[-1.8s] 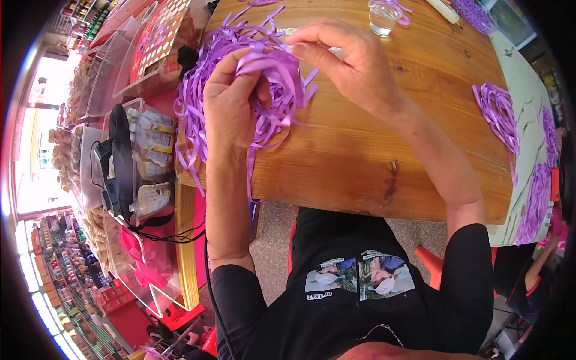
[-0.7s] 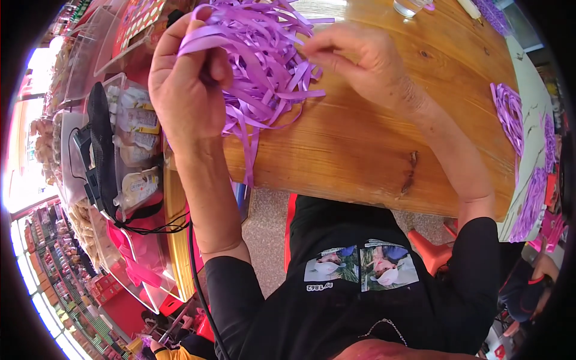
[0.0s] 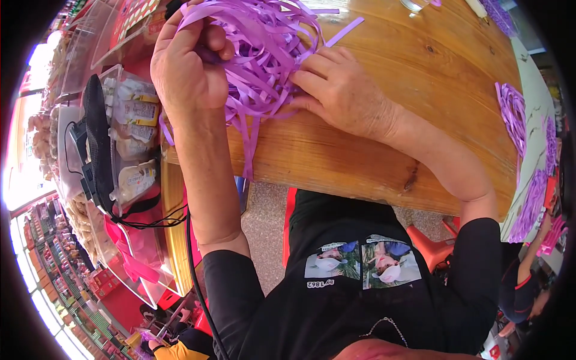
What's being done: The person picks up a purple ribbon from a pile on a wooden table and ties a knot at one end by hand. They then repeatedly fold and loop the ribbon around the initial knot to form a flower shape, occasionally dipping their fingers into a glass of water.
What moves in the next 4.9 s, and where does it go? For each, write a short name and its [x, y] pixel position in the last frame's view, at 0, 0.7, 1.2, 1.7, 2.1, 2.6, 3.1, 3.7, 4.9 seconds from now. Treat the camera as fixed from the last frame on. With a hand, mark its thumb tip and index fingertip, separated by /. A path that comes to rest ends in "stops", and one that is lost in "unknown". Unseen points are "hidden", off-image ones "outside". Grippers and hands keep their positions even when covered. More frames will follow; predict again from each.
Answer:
single purple ribbon: [299, 79] [452, 39] [515, 128] [461, 93] [454, 104] [445, 88] [459, 104] [464, 114] [465, 119]
tangled bunch of purple ribbons: [256, 54] [234, 53] stops
left hand: [187, 20]/[197, 4] [244, 17]/outside [350, 66]/[351, 45] [453, 90]/[454, 79] [444, 97]/[444, 90] [307, 35]/[314, 22] [443, 102]/[439, 102] [458, 118]/[463, 109] [459, 108]/[460, 103]
right hand: [300, 102]/[298, 82] outside unknown

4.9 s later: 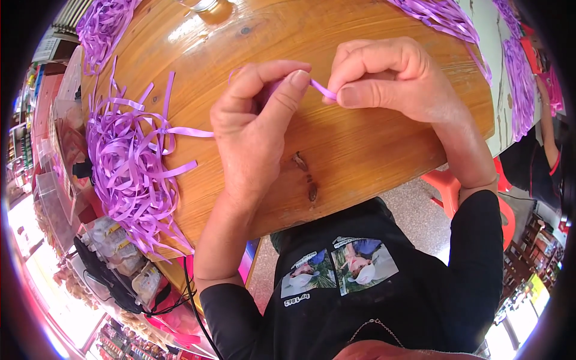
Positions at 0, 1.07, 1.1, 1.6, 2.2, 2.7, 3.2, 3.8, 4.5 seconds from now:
single purple ribbon: [317, 86] [309, 74] [309, 75] [299, 103] [291, 91] [312, 79] [311, 80] [318, 84] [304, 84]
left hand: [303, 78]/[301, 69] [312, 84]/[311, 78] [312, 85]/[311, 79] [311, 83]/[311, 77] [307, 81]/[302, 71] [307, 85]/[308, 71] [300, 81]/[308, 73] [319, 95]/[317, 87] [310, 91]/[308, 81]
right hand: [343, 98]/[330, 94] [325, 88]/[309, 68] [326, 87]/[310, 67] [356, 91]/[335, 68] [339, 82]/[332, 62] [329, 63]/[324, 71] [344, 75]/[334, 56] [347, 85]/[341, 75] [345, 67]/[342, 60]

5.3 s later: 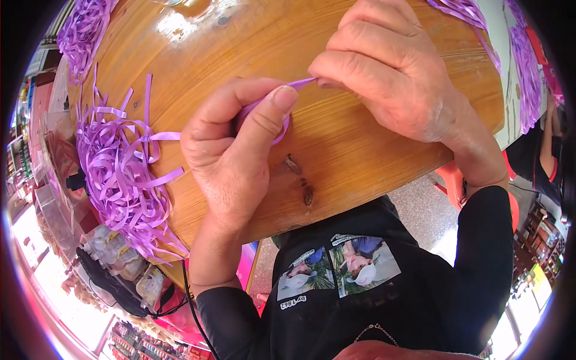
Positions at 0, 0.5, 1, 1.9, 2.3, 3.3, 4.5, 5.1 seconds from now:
single purple ribbon: [290, 88] [269, 79] [275, 84] [286, 66] [291, 82] [289, 81] [294, 70] [292, 79]
left hand: [280, 91]/[279, 85] [242, 90]/[240, 77] [261, 92]/[251, 78] [289, 80]/[286, 69] [300, 83]/[298, 79] [300, 88]/[295, 73] [294, 86]/[293, 69] [292, 94]/[292, 78]
right hand: [365, 82]/[336, 54] [353, 34]/[338, 4] [335, 85]/[315, 65] [331, 76]/[309, 46] [337, 95]/[301, 68] [338, 80]/[327, 64] [325, 76]/[316, 60] [335, 65]/[326, 44]

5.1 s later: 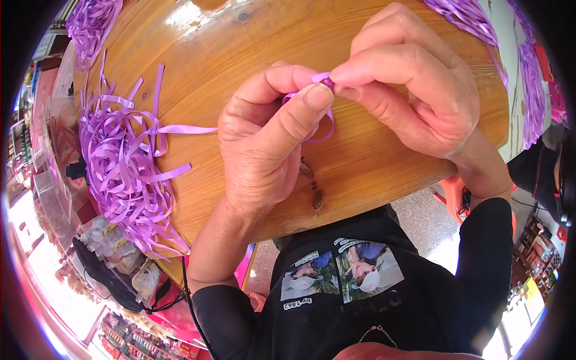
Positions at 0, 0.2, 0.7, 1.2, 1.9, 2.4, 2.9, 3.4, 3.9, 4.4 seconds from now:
single purple ribbon: [320, 83] [325, 86] [328, 97] [330, 89] [325, 86] [317, 84] [312, 99] [299, 79] [271, 83] [365, 129]
left hand: [319, 98]/[318, 81] [325, 102]/[322, 87] [343, 101]/[338, 88] [335, 96]/[332, 81] [316, 92]/[317, 82] [311, 93]/[308, 82] [301, 101]/[298, 96] [284, 87]/[279, 79] [224, 167]/[234, 95] [35, 233]/[37, 227]
right hand: [362, 73]/[358, 52] [366, 73]/[362, 56] [375, 75]/[373, 62] [377, 75]/[376, 65] [381, 63]/[379, 56] [382, 63]/[373, 34] [367, 104]/[353, 78] [363, 57]/[346, 20] [308, 195]/[257, 148] [439, 137]/[420, 112]

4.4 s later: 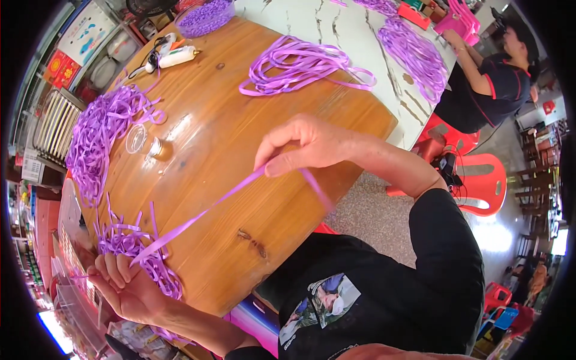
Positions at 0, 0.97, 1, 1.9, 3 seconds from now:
single purple ribbon: [225, 197] [188, 203] [185, 204] [206, 186] [164, 203]
left hand: [89, 278]/[94, 273] [187, 216]/[183, 210] [182, 220]/[178, 214] [208, 187]/[212, 184] [164, 196]/[170, 195]
right hand: [271, 178]/[260, 174] [221, 177]/[207, 173] [223, 173]/[210, 171] [224, 175]/[208, 171] [119, 145]/[119, 138]

